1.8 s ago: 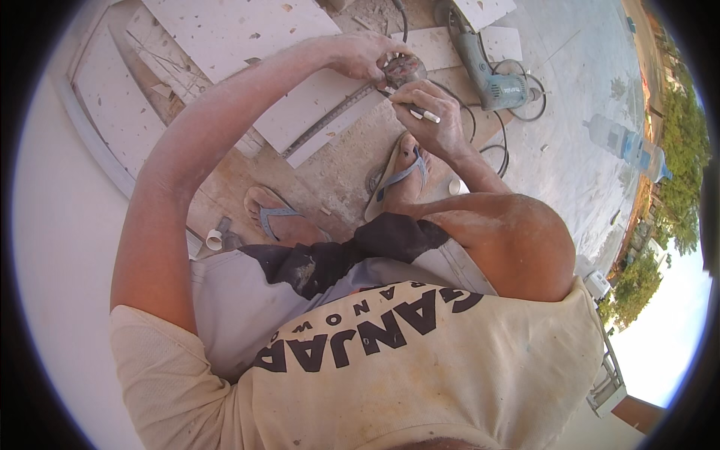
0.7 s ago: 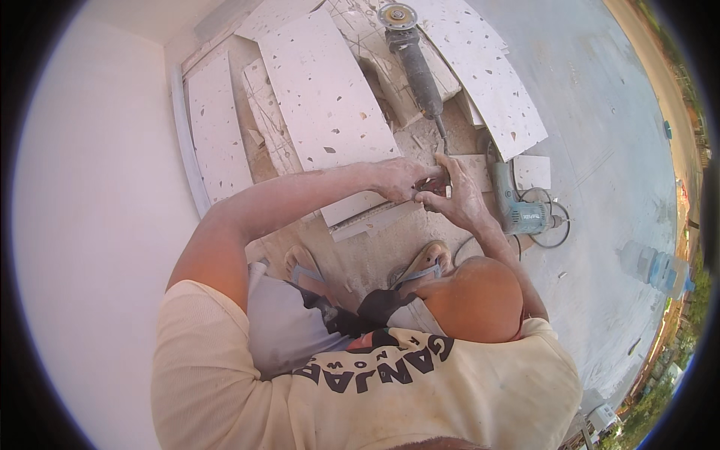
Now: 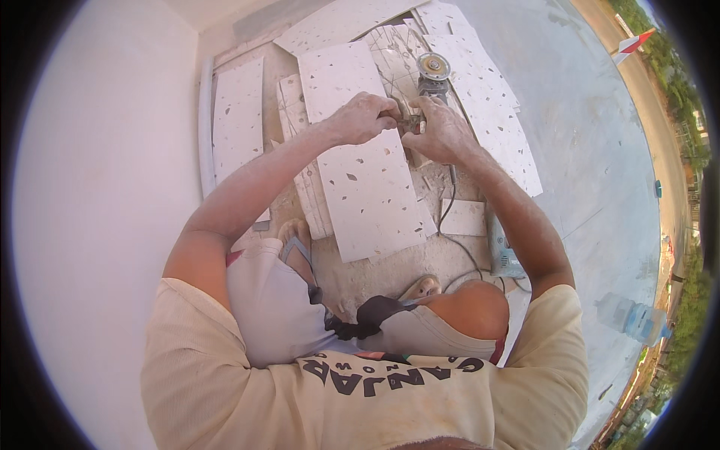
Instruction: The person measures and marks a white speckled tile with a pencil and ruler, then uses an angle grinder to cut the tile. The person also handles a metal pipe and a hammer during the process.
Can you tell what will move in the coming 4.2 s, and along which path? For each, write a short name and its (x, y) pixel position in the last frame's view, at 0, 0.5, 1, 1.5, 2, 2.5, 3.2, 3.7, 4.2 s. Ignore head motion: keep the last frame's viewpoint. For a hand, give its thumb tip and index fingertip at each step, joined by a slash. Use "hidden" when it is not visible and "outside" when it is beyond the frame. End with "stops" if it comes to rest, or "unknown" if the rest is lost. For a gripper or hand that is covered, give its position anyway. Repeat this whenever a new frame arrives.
tape measure: (409, 119) (409, 26) (401, 39) (402, 40) (403, 38) stops
left hand: (388, 122)/(390, 119) (303, 59)/(304, 60) (306, 60)/(305, 59) (311, 58)/(311, 58) (312, 56)/(315, 54) (311, 56)/(314, 55) (312, 57)/(315, 55) (312, 56)/(314, 54) (313, 36)/(306, 30)
right hand: (410, 137)/(417, 106) (401, 33)/(404, 20) (400, 44)/(403, 33) (401, 45)/(402, 31) (383, 34)/(385, 34) (378, 48)/(380, 49) (376, 47)/(379, 46) (390, 41)/(394, 35) (402, 43)/(419, 30)

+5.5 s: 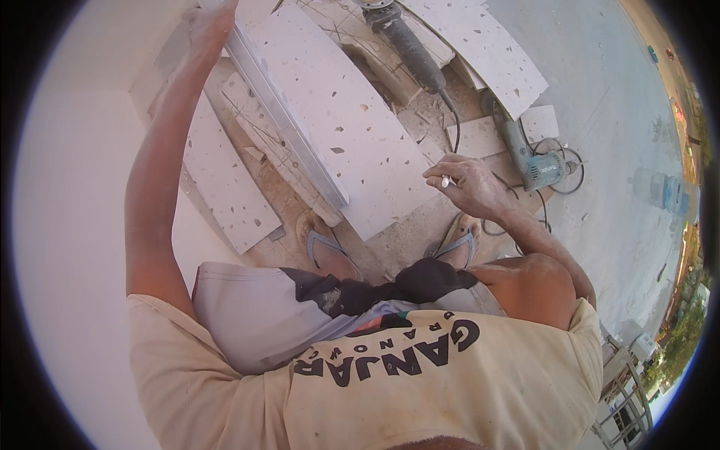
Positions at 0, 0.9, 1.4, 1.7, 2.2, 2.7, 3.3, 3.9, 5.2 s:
black and white marking pencil: (446, 181) (451, 223) (453, 223) (454, 222) (454, 222) (455, 222) (457, 220) (458, 219) outside
long aluminium straightedge: (281, 112) (350, 110) (349, 110) (348, 111) (356, 123) (358, 120) (358, 118) (358, 119) (342, 93)
left hand: outside/(196, 19) (323, 51)/(281, 59) (330, 55)/(293, 61) (329, 54)/(292, 62) (329, 73)/(300, 63) (341, 96)/(308, 59) (342, 99)/(303, 62) (345, 101)/(305, 66) (352, 109)/(311, 68)
right hand: (433, 181)/(432, 177) (436, 233)/(443, 218) (436, 232)/(440, 220) (437, 231)/(440, 221) (435, 231)/(440, 221) (436, 229)/(441, 220) (439, 228)/(444, 218) (441, 227)/(445, 215) (282, 2)/(286, 1)

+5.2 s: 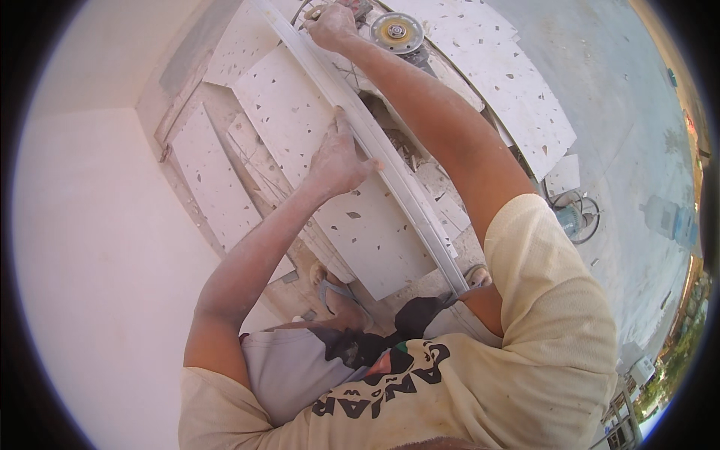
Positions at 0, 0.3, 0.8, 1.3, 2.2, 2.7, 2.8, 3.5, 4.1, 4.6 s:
black and white marking pencil: (312, 19) (308, 26) (327, 50) (375, 113) (453, 239) (458, 250) (459, 252) (441, 227) (401, 143) (364, 77)
long aluminium straightedge: (367, 137) (370, 136) (377, 143) (387, 161) (396, 176) (396, 179) (396, 179) (397, 177) (392, 173) (389, 164)
left hand: (377, 164)/(333, 111) (377, 163)/(334, 110) (376, 160)/(335, 106) (374, 155)/(333, 105) (373, 152)/(332, 102) (371, 151)/(330, 102) (371, 152)/(330, 100) (372, 151)/(330, 102) (372, 156)/(328, 107) (376, 140)/(324, 101)
right hand: (303, 24)/(307, 22) (303, 28)/(301, 24) (339, 58)/(332, 53) (393, 125)/(383, 115) (469, 252)/(464, 243) (471, 263)/(468, 256) (472, 262)/(469, 255) (462, 229)/(456, 228) (369, 109)/(374, 105) (379, 86)/(369, 76)

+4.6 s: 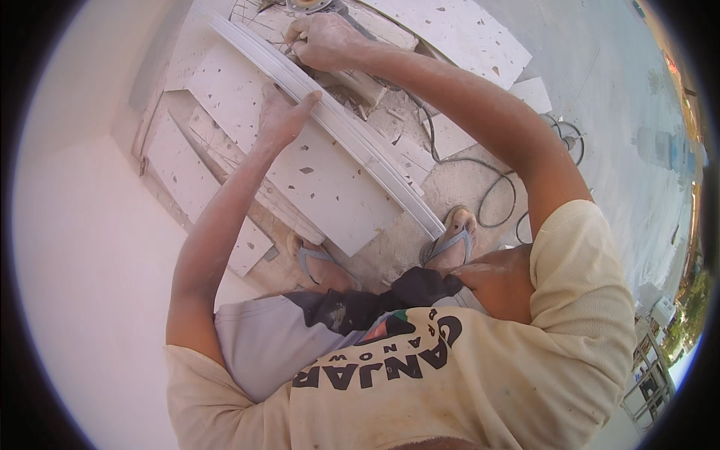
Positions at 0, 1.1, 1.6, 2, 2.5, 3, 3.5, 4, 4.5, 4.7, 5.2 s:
black and white marking pencil: (295, 47) (252, 171) (252, 205) stops
long aluminium straightedge: (328, 116) (194, 203) (202, 215) (202, 204) (205, 212) stops
angle grinder: (335, 11) (335, 11) (335, 11) (350, 33) (372, 41) (428, 117) (384, 148) (383, 132) (445, 138) (455, 143) (487, 153)
large white speckled tile: (309, 143) (309, 143) (309, 143) (309, 143) (309, 143) (304, 133) (296, 135) (299, 135) (309, 139) stops
left hand: (316, 100)/(263, 78) (173, 172)/(161, 176) (188, 192)/(178, 195) (195, 182)/(181, 187) (280, 157)/(259, 146) (294, 189)/(265, 188) (337, 200)/(307, 199) (349, 199)/(323, 200) (419, 214)/(385, 184) (500, 209)/(466, 176) (518, 214)/(487, 175)
right hand: (299, 47)/(292, 42) (273, 205)/(256, 182) (266, 187)/(245, 166) (345, 34)/outside (364, 50)/(376, 39) (426, 133)/(411, 115) (390, 163)/(377, 129) (389, 146)/(378, 113) (434, 150)/(436, 109) (445, 152)/(449, 115) (476, 148)/(471, 140)

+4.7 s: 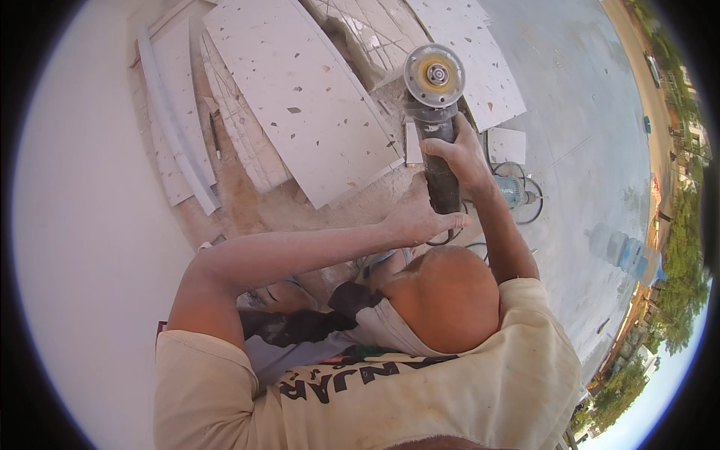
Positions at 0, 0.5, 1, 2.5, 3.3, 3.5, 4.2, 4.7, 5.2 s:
angle grinder: (438, 137) (463, 152) (471, 150) (456, 186) (455, 186) (455, 186) (454, 180) (450, 175) (446, 169)
left hand: (455, 218)/(430, 181) (469, 232)/(450, 187) (458, 227)/(445, 192) (284, 100)/(249, 59) (284, 104)/(250, 60) (286, 110)/(250, 59) stops
right hand: (424, 144)/(437, 120) (454, 151)/(450, 146) (458, 147)/(459, 143) (448, 203)/(463, 178) (446, 203)/(461, 179) (445, 202)/(462, 179) (443, 196)/(457, 174) (440, 190)/(453, 170) (436, 184)/(448, 163)

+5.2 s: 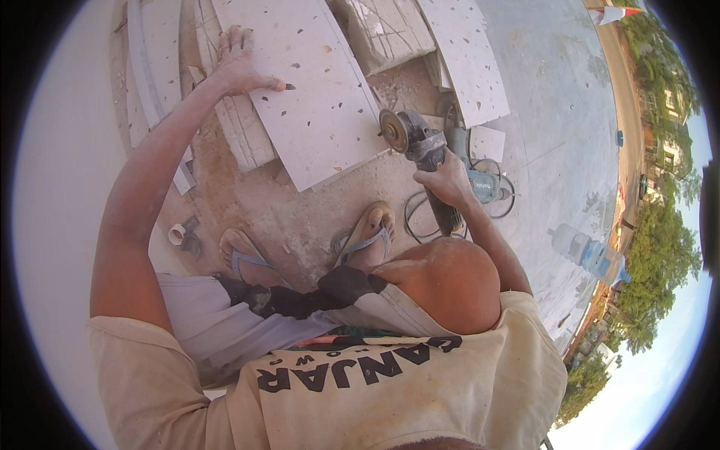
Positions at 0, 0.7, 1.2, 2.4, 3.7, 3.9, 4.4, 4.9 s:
angle grinder: (431, 161) (427, 152) (424, 147) (418, 129) (409, 105) (408, 102) (405, 93) (401, 84)
right hand: (421, 174)/(432, 155) (417, 166)/(429, 148) (415, 160)/(426, 143) (409, 143)/(422, 131) (398, 119)/(410, 109) (397, 115)/(409, 105) (393, 106)/(405, 97) (390, 99)/(401, 90)

